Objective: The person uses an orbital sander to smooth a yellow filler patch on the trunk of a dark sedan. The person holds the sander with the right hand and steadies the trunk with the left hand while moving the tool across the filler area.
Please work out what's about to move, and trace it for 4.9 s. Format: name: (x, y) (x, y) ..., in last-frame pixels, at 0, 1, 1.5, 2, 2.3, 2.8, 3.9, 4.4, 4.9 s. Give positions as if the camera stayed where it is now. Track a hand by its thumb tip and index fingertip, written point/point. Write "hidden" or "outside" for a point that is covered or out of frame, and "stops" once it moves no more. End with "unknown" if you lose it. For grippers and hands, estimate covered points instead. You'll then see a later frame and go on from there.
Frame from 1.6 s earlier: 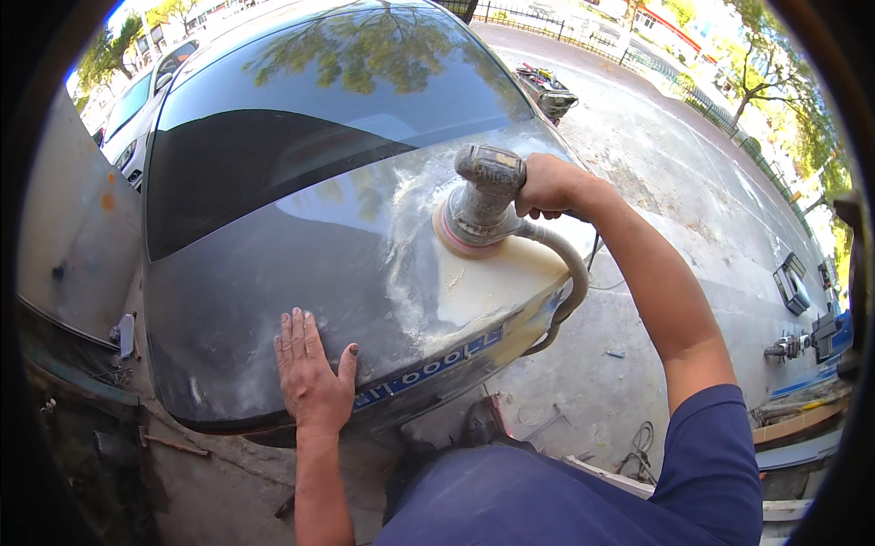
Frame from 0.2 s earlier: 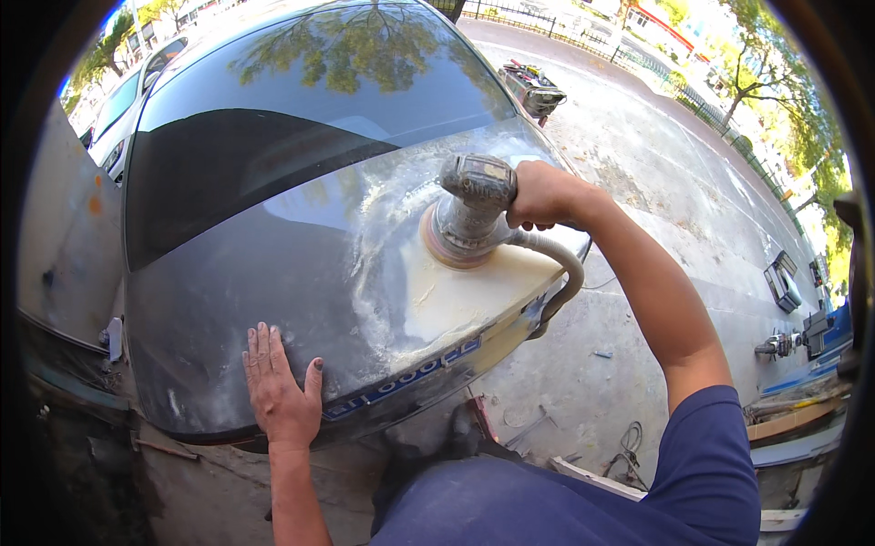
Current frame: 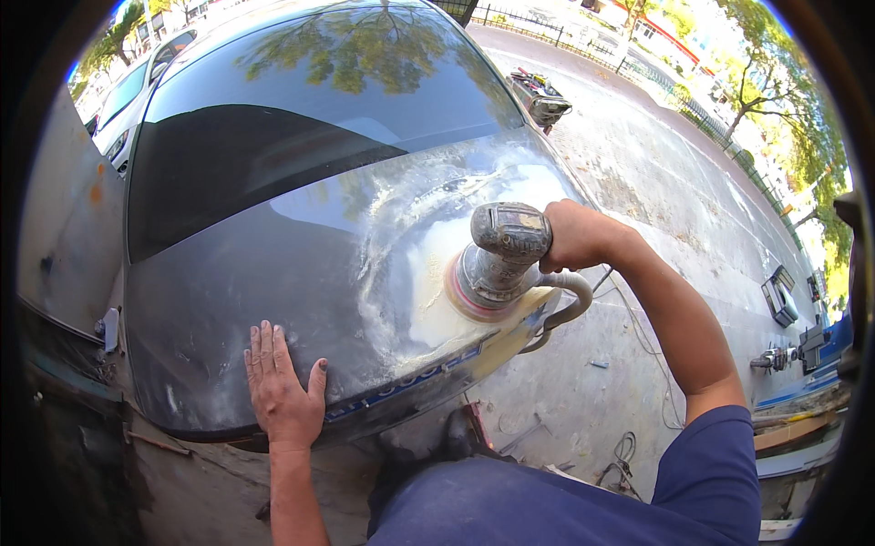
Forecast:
gray orbital sander: (498, 262) (478, 267) (493, 235) (506, 208) (523, 220) (526, 233) (526, 215) (560, 221) (554, 221)
right hand: (544, 264)/(547, 258) (530, 263)/(531, 259) (540, 246)/(544, 242) (547, 219)/(553, 219) (562, 228)/(565, 226) (565, 240)/(567, 235) (564, 228)/(568, 226) (595, 233)/(597, 228) (587, 227)/(591, 226)

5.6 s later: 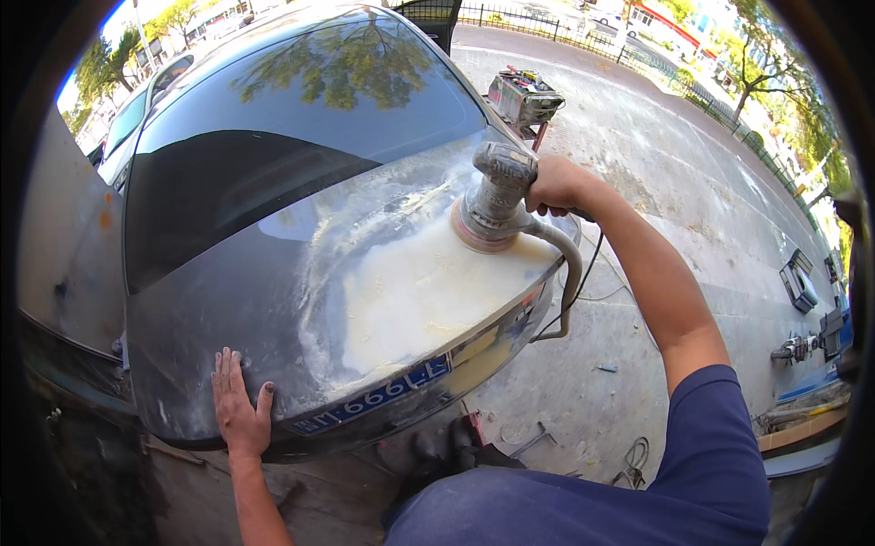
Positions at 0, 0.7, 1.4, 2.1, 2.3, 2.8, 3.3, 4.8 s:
gray orbital sander: (495, 198) (467, 176) (469, 198) (454, 246) (444, 222) (496, 246) (461, 245) (484, 251)
right hand: (532, 208)/(539, 207) (502, 197)/(510, 198) (510, 213)/(519, 211) (496, 250)/(499, 239) (485, 226)/(492, 220) (541, 248)/(542, 236) (510, 246)/(506, 225) (526, 259)/(528, 246)

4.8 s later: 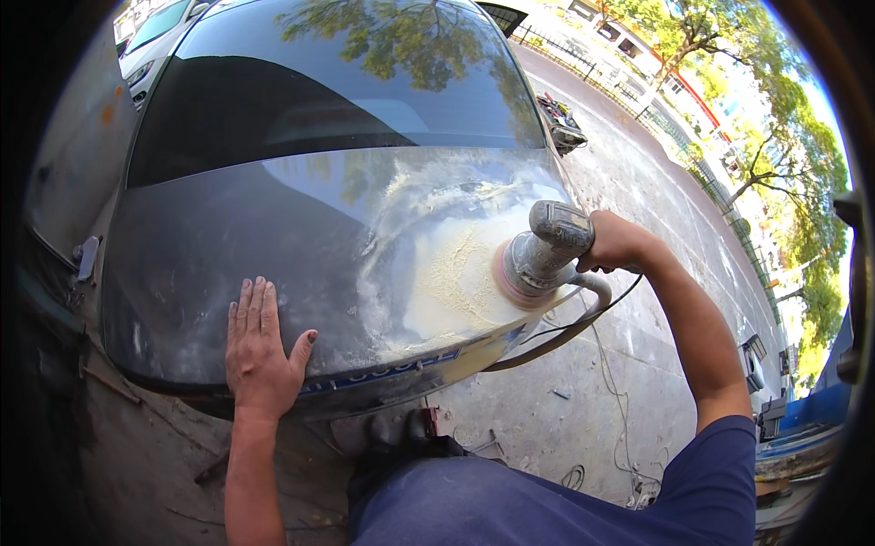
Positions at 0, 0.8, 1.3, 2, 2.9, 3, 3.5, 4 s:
gray orbital sander: (544, 254) (532, 256) (531, 250) (533, 217) (554, 241) (572, 238) (542, 242) (573, 230)
left hand: (308, 332)/(266, 284) (306, 333)/(266, 285) (304, 332)/(267, 283) (294, 329)/(258, 283) (282, 326)/(239, 283) (287, 315)/(239, 281) (297, 300)/(245, 275) unknown
right hand: (580, 271)/(582, 261) (574, 273)/(575, 264) (573, 266)/(577, 258) (564, 236)/(571, 235) (590, 258)/(592, 252) (605, 256)/(604, 246) (581, 248)/(579, 240) (603, 244)/(598, 233)

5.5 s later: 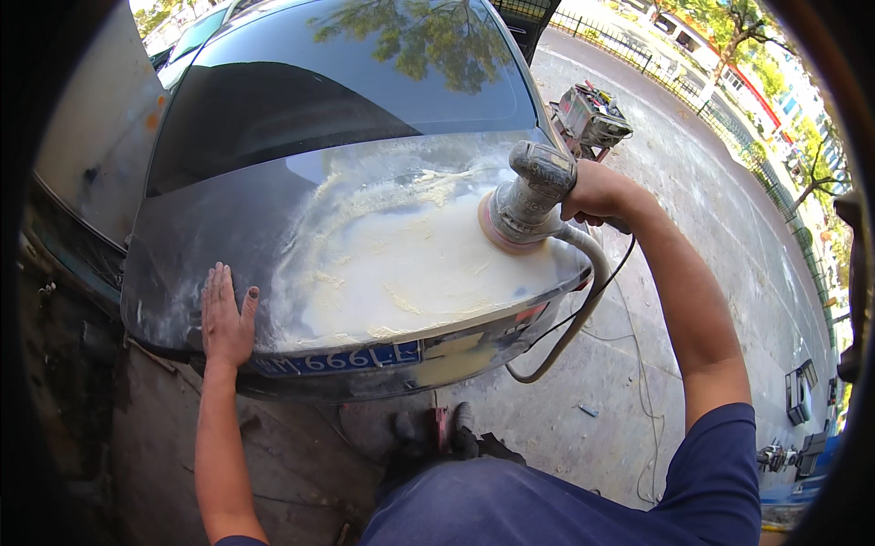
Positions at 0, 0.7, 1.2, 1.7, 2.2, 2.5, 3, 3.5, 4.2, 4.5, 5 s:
gray orbital sander: (528, 197) (488, 195) (494, 203) (493, 205) (493, 190) (486, 212) (474, 194) (476, 179) (459, 209) (472, 187) (485, 200)
right hand: (565, 216)/(574, 214) (534, 213)/(541, 209) (539, 220)/(547, 216) (536, 219)/(545, 216) (534, 207)/(543, 204) (530, 224)/(538, 218) (518, 208)/(528, 207) (515, 200)/(523, 200) (503, 217)/(513, 214) (514, 204)/(522, 201) (528, 216)/(538, 213)

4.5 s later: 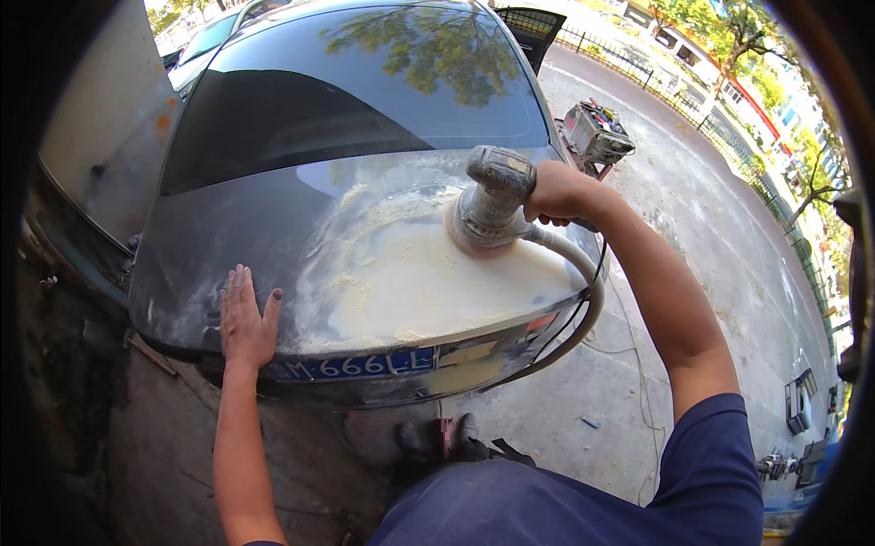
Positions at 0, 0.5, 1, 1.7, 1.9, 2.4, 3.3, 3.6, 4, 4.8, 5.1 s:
gray orbital sander: (492, 201) (504, 213) (501, 217) (494, 212) (499, 211) (558, 238) (527, 236) (559, 237) (513, 249) (485, 232) (525, 220)
right hand: (532, 218)/(539, 216) (544, 229)/(553, 227) (540, 229)/(549, 224) (533, 226)/(542, 223) (539, 227)/(546, 223) (599, 249)/(596, 241) (576, 244)/(572, 227) (600, 252)/(600, 238) (564, 252)/(563, 238) (536, 239)/(536, 227) (565, 230)/(569, 222)

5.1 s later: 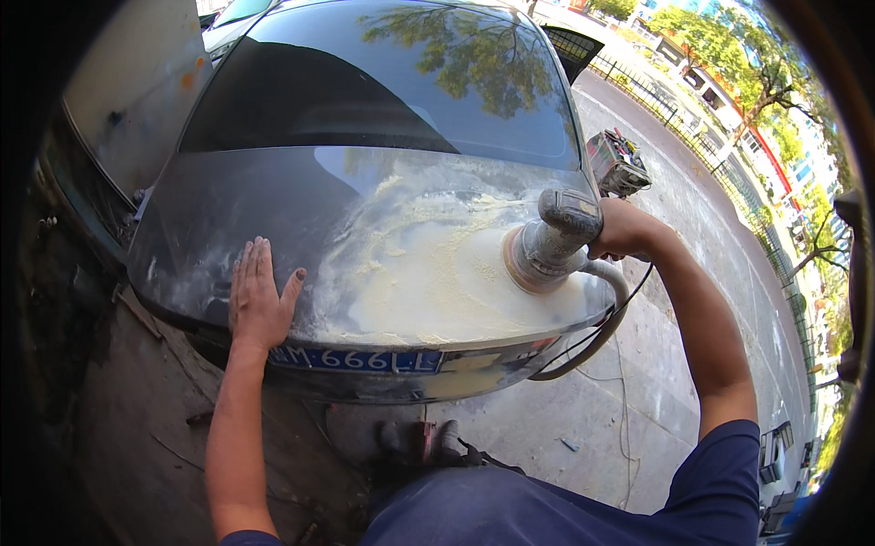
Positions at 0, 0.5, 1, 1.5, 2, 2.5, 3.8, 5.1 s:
gray orbital sander: (554, 240) (548, 237) (540, 237) (515, 238) (526, 229) (589, 229) (605, 215) (590, 211)
right hand: (591, 256)/(595, 248) (588, 255)/(591, 248) (582, 257)/(585, 247) (561, 256)/(566, 249) (565, 252)/(570, 245) (616, 253)/(620, 250) (626, 235)/(630, 236) (613, 231)/(618, 231)

